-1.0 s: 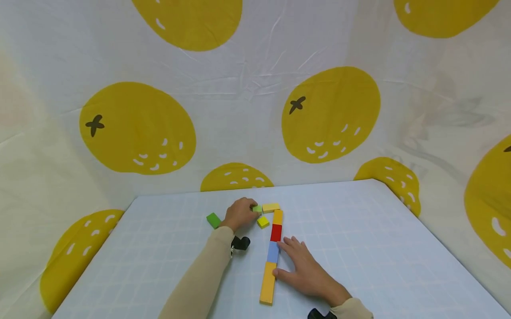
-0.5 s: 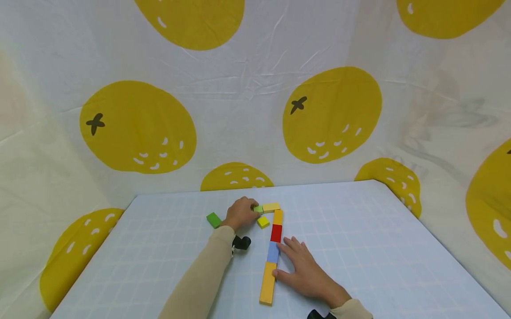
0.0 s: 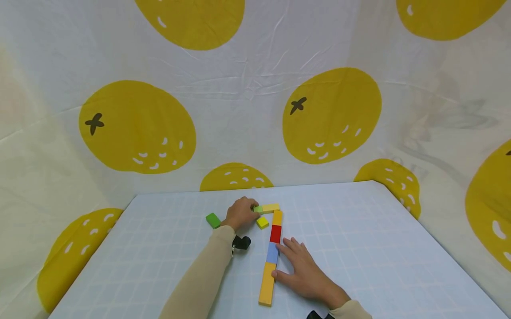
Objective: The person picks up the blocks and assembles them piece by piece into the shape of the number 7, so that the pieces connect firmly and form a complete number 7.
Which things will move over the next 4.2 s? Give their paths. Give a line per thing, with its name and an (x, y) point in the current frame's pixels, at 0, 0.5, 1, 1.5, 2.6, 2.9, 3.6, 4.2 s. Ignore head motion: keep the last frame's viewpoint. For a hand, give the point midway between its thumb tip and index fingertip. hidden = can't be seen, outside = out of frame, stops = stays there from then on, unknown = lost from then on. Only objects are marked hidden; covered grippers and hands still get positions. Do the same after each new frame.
left hand: (258, 213) (258, 212) (258, 212) (258, 212) (254, 215) (257, 220) (262, 226) (255, 224)

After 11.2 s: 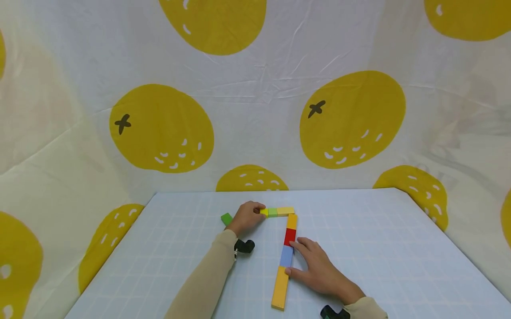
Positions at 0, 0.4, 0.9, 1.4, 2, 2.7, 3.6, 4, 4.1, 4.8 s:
left hand: (264, 214) (264, 214) (262, 214) (251, 209) (232, 211) (228, 222) (230, 226) (231, 225) (232, 224) (233, 218)

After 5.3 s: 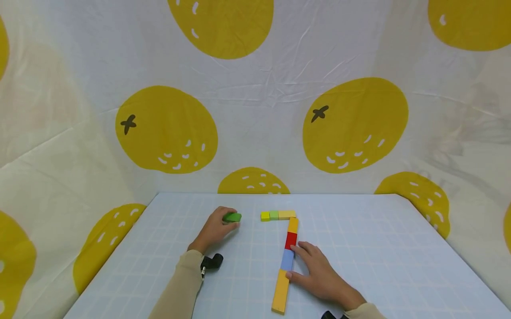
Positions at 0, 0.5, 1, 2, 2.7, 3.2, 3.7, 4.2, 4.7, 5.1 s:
dark green rectangular block: (232, 217) (234, 218) (238, 219) (245, 217) (248, 216) (249, 216) (251, 216) stops
left hand: (236, 220) (238, 220) (241, 221) (248, 219) (251, 218) (252, 218) stops

